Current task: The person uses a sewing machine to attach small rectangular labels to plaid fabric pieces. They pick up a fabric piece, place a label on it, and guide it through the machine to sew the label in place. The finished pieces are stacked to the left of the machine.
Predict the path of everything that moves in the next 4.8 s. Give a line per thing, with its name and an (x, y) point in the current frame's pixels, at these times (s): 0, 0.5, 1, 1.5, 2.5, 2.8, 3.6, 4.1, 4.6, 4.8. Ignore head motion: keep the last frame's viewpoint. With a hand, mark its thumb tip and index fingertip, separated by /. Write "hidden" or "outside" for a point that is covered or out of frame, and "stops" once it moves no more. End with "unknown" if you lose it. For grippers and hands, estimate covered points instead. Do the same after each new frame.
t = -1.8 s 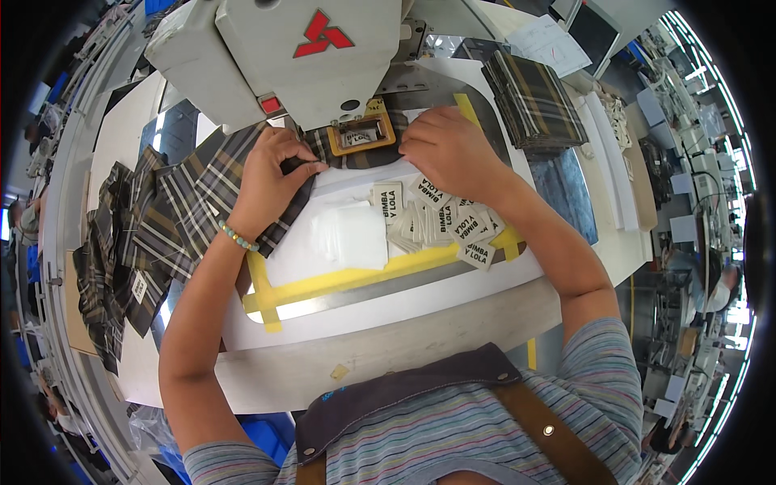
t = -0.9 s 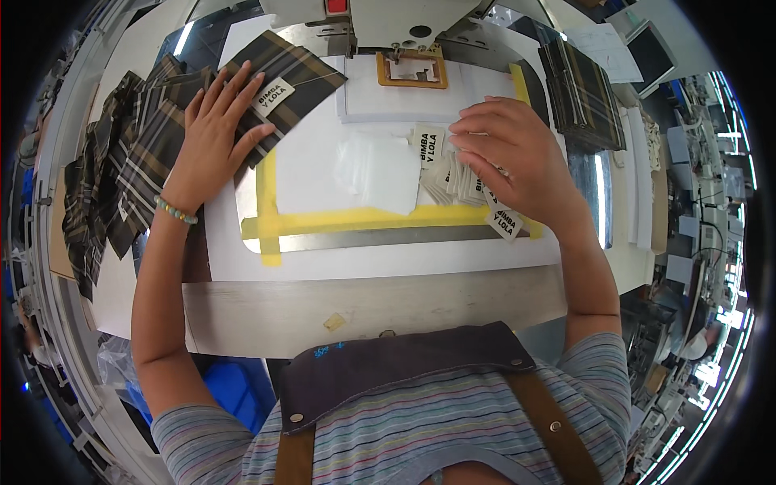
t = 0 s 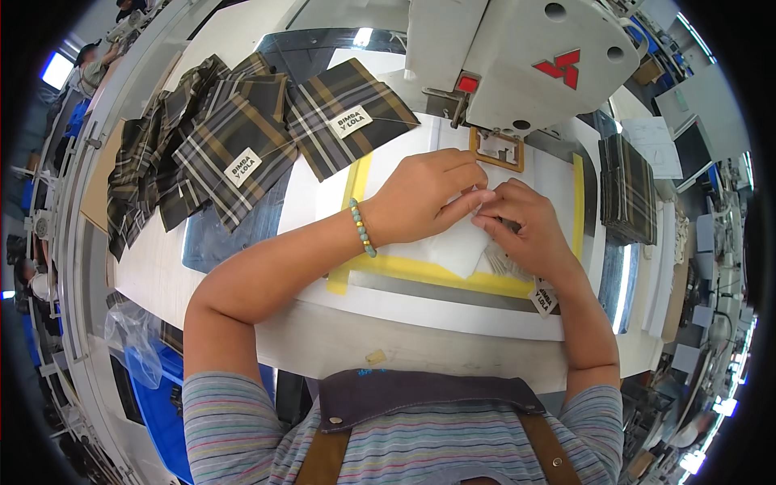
plaid fabric piece: hidden hidden hidden hidden hidden hidden hidden (635, 181) (630, 171) (586, 172)
small white backing sheet: (479, 204) (485, 195) (488, 186) (497, 148) stops
left hand: (483, 201)/(478, 192) (483, 194)/(478, 182) (467, 182)/(470, 171) (468, 217)/(487, 186) (463, 225)/(478, 187) (472, 224)/(482, 172) (474, 215)/(481, 162) (482, 257)/(511, 219) (505, 232)/(538, 214) (523, 200)/(550, 187)
right hand: (481, 223)/(487, 217) (510, 188)/(508, 189) (499, 185)/(501, 184) (519, 158)/(519, 156) (499, 213)/(498, 175) (495, 208)/(497, 173) (603, 200)/(605, 186) (632, 218)/(631, 210) (619, 176)/(620, 171) (553, 191)/(553, 186)

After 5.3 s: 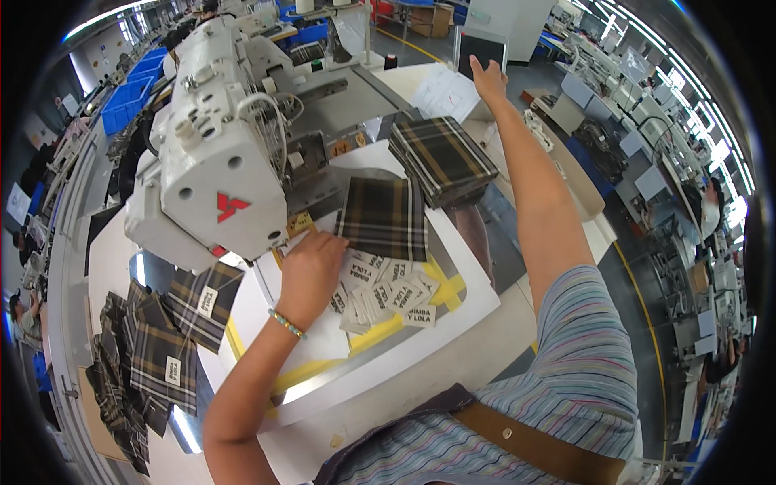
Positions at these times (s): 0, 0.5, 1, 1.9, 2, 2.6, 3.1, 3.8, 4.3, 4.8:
plaid fabric piece: (383, 218) (373, 206) (374, 212) (296, 261) (295, 263) (291, 267) (292, 268) (284, 278) stops
Bimba y Lola label: hidden hidden hidden (364, 269) (364, 269) (364, 269) (364, 269) (360, 262) (330, 288) (317, 235)
left hand: (340, 250)/(342, 246) (331, 249)/(331, 243) (342, 260)/(344, 253) (269, 314)/(275, 293) (273, 316)/(277, 292) (276, 320)/(276, 298) (275, 323)/(276, 300) (275, 319)/(273, 294) (320, 293)/(319, 289) (288, 287)/(286, 271)
right hand: (467, 57)/(487, 59) (404, 135)/(402, 109) (414, 232)/(409, 227) (376, 240)/(357, 234) (371, 247)/(353, 238) (371, 257)/(354, 246) (370, 261)/(355, 249) (356, 255)/(358, 245) (339, 281)/(330, 269) (325, 225)/(324, 223)

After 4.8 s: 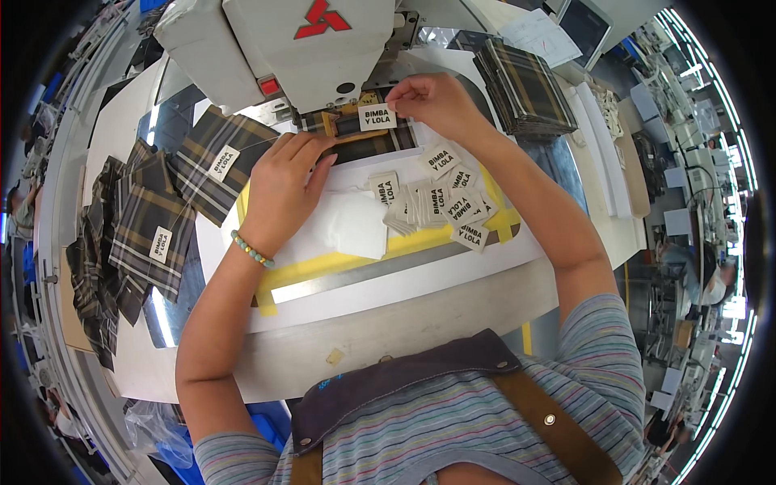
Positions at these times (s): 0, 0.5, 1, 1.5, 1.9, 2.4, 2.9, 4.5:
Bimba y Lola label: (377, 116) (356, 122) (352, 121) (349, 124) (350, 125) (350, 126) hidden hidden
left hand: (329, 162)/(334, 143) (341, 173)/(346, 137) (336, 167)/(345, 137) (314, 165)/(316, 137) (308, 167)/(314, 137) (306, 165)/(314, 139) (291, 165)/(304, 138) (322, 160)/(336, 134)
right hand: (388, 109)/(386, 107) (375, 108)/(369, 102) (384, 130)/(356, 125) (379, 135)/(348, 132) (374, 138)/(349, 132) (377, 136)/(348, 134) (372, 121)/(345, 120) (429, 93)/(412, 85)

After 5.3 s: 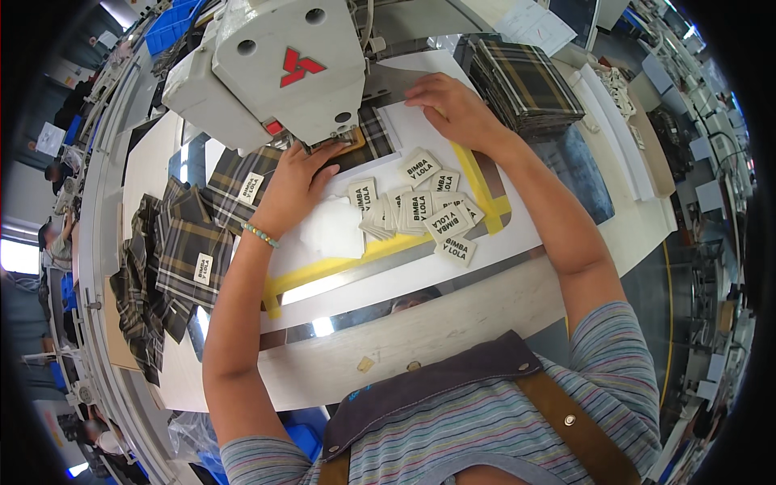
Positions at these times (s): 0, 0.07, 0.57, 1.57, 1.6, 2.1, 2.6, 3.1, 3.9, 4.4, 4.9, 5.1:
plaid fabric piece: (245, 186) (245, 186) (245, 186) (265, 180) (265, 182) (247, 183) (213, 236) stops
plaid fabric piece: (346, 143) (346, 143) (346, 143) (353, 162) (352, 162) (357, 160) (238, 192) (242, 199) stops
small white backing sheet: hidden hidden hidden hidden hidden hidden hidden (337, 210) (370, 181) (369, 137) (362, 140) (360, 139)
Bimba y Lola label: hidden hidden (335, 144) (354, 156) (354, 156) (359, 168) (238, 206) stops
left hand: (331, 171)/(341, 145) (327, 173)/(333, 149) (298, 185)/(290, 163) (268, 199)/(258, 199) (270, 199)/(262, 194) (302, 190)/(303, 177) (209, 255)/(212, 242) (322, 206)/(325, 195) (360, 188)/(355, 170) (370, 204)/(369, 172) (368, 205)/(361, 171) (366, 203)/(360, 171)
right hand: (426, 110)/(410, 104) (423, 112)/(406, 105) (394, 149)/(384, 138) (406, 162)/(398, 152) (406, 165)/(399, 154) (407, 184)/(409, 175) (381, 218)/(377, 202) (362, 224)/(364, 210) (375, 171)/(371, 166) (401, 128)/(403, 127) (406, 165)/(396, 145) (394, 187)/(383, 155)

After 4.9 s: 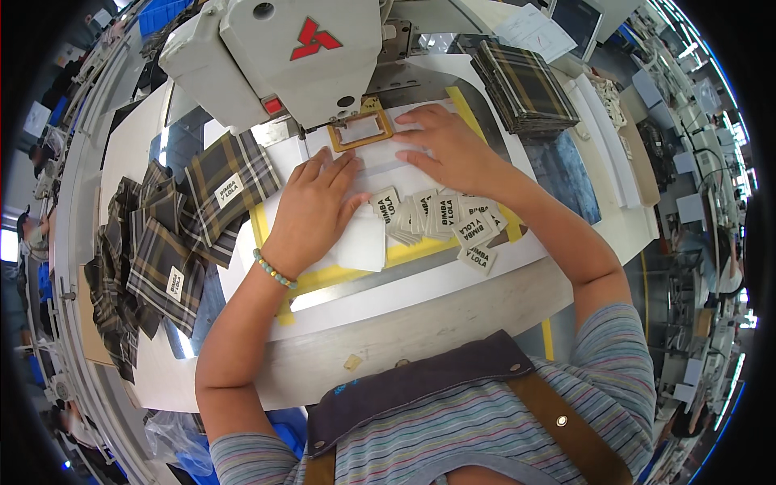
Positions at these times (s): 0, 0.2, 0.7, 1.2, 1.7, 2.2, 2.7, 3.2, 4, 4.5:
plaid fabric piece: hidden hidden hidden hidden (518, 79) (508, 75) (434, 103) (383, 131) (363, 135) (360, 138)
left hand: (360, 198)/(356, 162) (359, 196)/(355, 162) (379, 200)/(367, 151) (381, 199)/(358, 146) (363, 191)/(350, 153) (371, 192)/(372, 166) (401, 150)/(408, 137) (338, 173)/(342, 165) (302, 205)/(321, 176) (288, 200)/(307, 177)
right hand: (402, 159)/(392, 138) (388, 181)/(379, 147) (381, 180)/(377, 148) (429, 138)/(430, 124) (530, 109)/(530, 105) (493, 80)/(495, 76) (436, 150)/(433, 145) (434, 149)/(434, 141) (426, 163)/(415, 136) (428, 177)/(417, 146)

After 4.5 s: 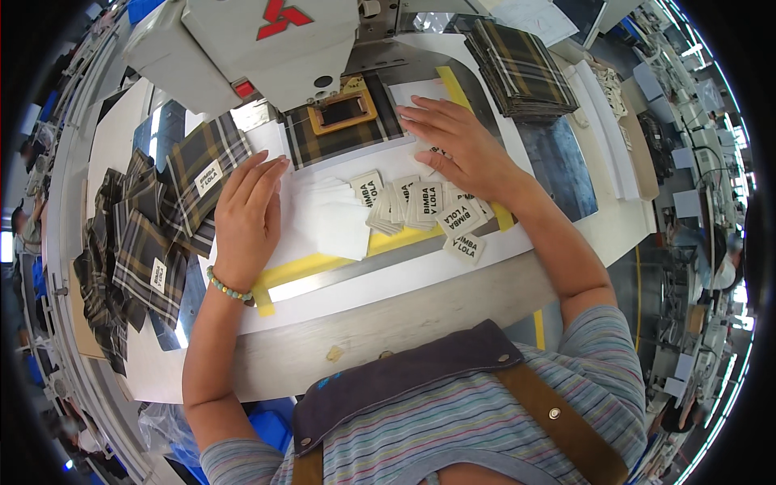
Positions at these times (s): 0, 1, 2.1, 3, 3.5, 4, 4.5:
Bimba y Lola label: (431, 156) (431, 156) (383, 161) (347, 116) stops
left hand: (268, 186)/(287, 161) (283, 190)/(302, 164) (369, 176)/(366, 163) (328, 164)/(333, 137) (333, 164)/(338, 132) (332, 165)/(338, 133) (323, 158)/(326, 130)
right hand: (416, 161)/(405, 128) (424, 151)/(411, 126) (389, 151)/(384, 143) (353, 107)/(353, 101) (353, 110)/(355, 102) (378, 123)/(361, 120) (372, 118)/(348, 113)

